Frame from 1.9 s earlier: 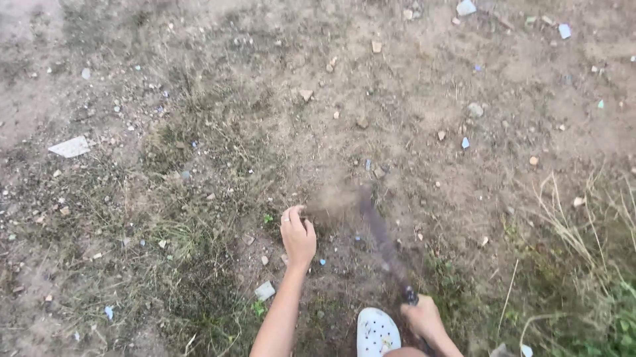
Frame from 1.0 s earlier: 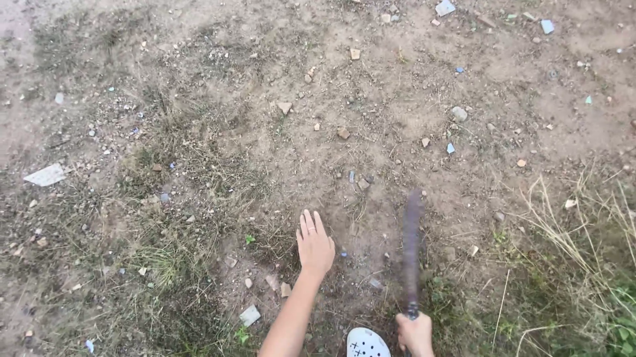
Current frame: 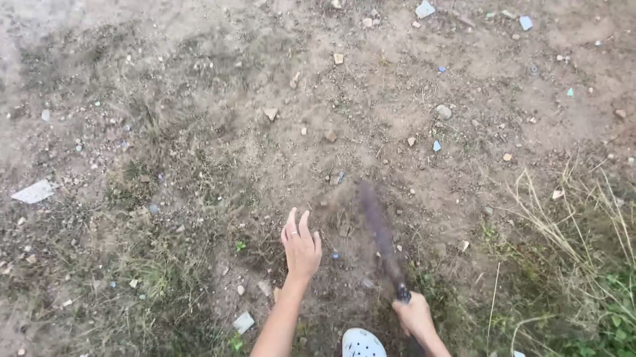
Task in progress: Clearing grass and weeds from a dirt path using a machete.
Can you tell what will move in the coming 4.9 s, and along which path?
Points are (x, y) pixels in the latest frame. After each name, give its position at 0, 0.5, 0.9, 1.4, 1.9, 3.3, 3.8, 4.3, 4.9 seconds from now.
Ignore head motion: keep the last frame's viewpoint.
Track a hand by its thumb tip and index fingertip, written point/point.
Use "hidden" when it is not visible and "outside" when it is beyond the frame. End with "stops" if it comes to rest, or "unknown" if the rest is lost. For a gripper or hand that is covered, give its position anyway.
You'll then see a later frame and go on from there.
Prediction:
machete with a black handle: (386, 250) (381, 256) (370, 259) (365, 261) (379, 267) (317, 266) (284, 221) (240, 177) (265, 152)
left hand: (317, 230)/(305, 209) (320, 229)/(309, 208) (320, 234)/(308, 213) (318, 232)/(304, 211) (346, 255)/(356, 244) (238, 275)/(243, 283) (190, 205)/(191, 214) (176, 184)/(180, 184) (233, 113)/(236, 115)
right hand: (392, 306)/(396, 310) (391, 305)/(396, 308) (389, 316)/(393, 321) (380, 320)/(385, 319) (382, 320)/(387, 319) (343, 297)/(349, 296) (320, 245)/(326, 240) (233, 198)/(237, 191) (269, 190)/(273, 181)

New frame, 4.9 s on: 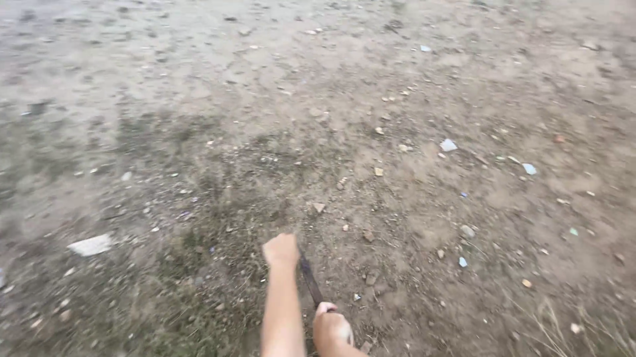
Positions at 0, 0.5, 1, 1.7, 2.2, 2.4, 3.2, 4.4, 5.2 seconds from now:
machete with a black handle: (312, 286) (347, 294) (295, 248) (273, 228) (327, 217) (350, 201) hidden (297, 248) (327, 244)
left hand: (289, 245)/(290, 246) (340, 222)/(340, 228) (259, 198)/(266, 208) (195, 271)/(189, 271) (285, 231)/(279, 228) (313, 248)/(309, 239) (292, 206)/(292, 193) (262, 211)/(257, 212) (259, 209)/(254, 211)
right hand: (315, 329)/(318, 318) (363, 324)/(364, 328) (298, 255)/(292, 262) (272, 243)/(271, 251) (330, 226)/(339, 228) (350, 221)/(358, 221) unknown

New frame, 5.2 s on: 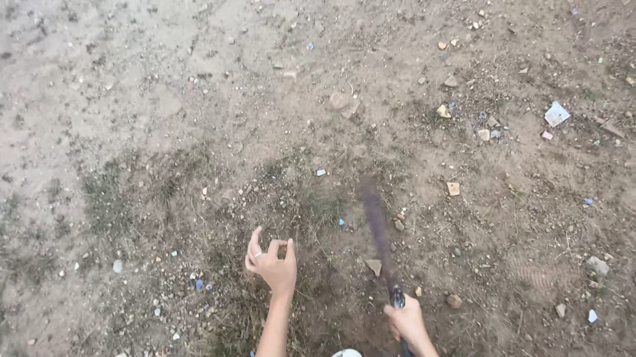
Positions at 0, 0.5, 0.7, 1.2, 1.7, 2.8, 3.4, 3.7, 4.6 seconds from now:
machete with a black handle: (385, 256) (357, 256) (359, 265) (345, 254) hidden (386, 266) (440, 244) (402, 259) (334, 280)
left hand: (290, 239)/(285, 245) (286, 240)/(280, 242) (276, 241)/(265, 238) (266, 230)/(240, 227) (338, 236)/(340, 212) (340, 249)/(342, 244) (296, 252)/(293, 229) (308, 248)/(303, 234) (237, 259)/(234, 261)
right hand: (378, 307)/(386, 310) (372, 309)/(376, 310) (369, 314)/(377, 315) (349, 321)/(351, 318) unknown

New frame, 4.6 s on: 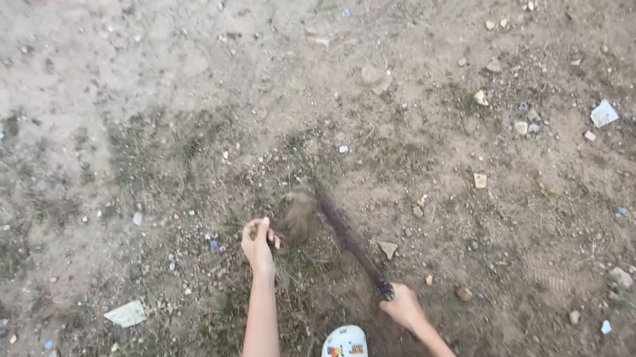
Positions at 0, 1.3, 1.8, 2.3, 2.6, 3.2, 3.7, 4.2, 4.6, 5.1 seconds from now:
machete with a black handle: (355, 248) (346, 246) (430, 214) (368, 227) (342, 239) (344, 250) (362, 236) (343, 244) (349, 256) (366, 245)
clump of grass and weeds: hidden hidden hidden hidden hidden hidden hidden hidden (269, 216) (263, 252)
left hand: (265, 217)/(263, 219) (260, 226)/(259, 228) (258, 227)/(258, 229) (254, 225)/(253, 227) (253, 226)/(250, 227) (260, 231)/(258, 232) (258, 231)/(256, 232) (261, 231)/(259, 231) (299, 219)/(306, 203) (264, 252)/(261, 239)
right hand: (380, 297)/(385, 293) (356, 296)/(359, 291) (397, 263)/(401, 266) (354, 289)/(359, 287) (364, 289)/(368, 286) (360, 290)/(365, 288) (359, 288)/(362, 287) (352, 297)/(354, 295) (366, 308)/(370, 303) (385, 301)/(390, 295)

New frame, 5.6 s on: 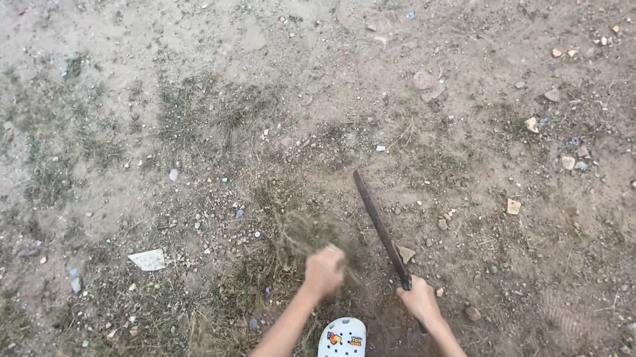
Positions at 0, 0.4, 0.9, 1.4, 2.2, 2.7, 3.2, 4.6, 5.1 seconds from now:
machete with a black handle: (386, 240) (388, 241) (410, 244) (428, 256) (389, 283) (393, 303) (410, 270) (376, 303) (382, 303)
left hand: (336, 256)/(338, 257) (321, 250)/(315, 242) (259, 284)/(254, 275) (263, 270)/(260, 275) (262, 269)/(256, 268) (274, 269)/(265, 270) (273, 270)/(264, 269) (271, 272)/(261, 272) (271, 272)/(263, 274)
right hand: (398, 290)/(403, 288) (405, 279)/(412, 282) (431, 287)/(443, 294) (414, 328)/(421, 334) (416, 336)/(422, 338) (416, 342)/(422, 345) (409, 324)/(416, 329) (407, 345)/(413, 344) (420, 352)/(425, 352)

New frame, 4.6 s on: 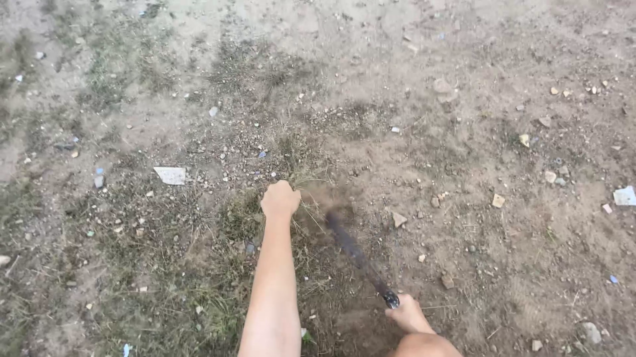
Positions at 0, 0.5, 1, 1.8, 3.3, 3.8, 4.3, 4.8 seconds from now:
machete with a black handle: (364, 264) (370, 264) (386, 263) (349, 243) (380, 214) (376, 211) (400, 242) (396, 238)
left hand: (296, 191)/(286, 191) (297, 191)/(288, 193) (298, 192)/(287, 193) (282, 190)/(272, 192) (276, 192)/(268, 194) (275, 192)/(267, 194) (320, 180)/(328, 166) (338, 265)/(340, 242)
right hand: (383, 305)/(388, 305) (394, 311)/(398, 311) (384, 317)/(388, 316) (370, 272)/(371, 272) (380, 256)/(380, 256) (376, 255)/(379, 257) (400, 294)/(406, 296) (401, 282)/(404, 285)

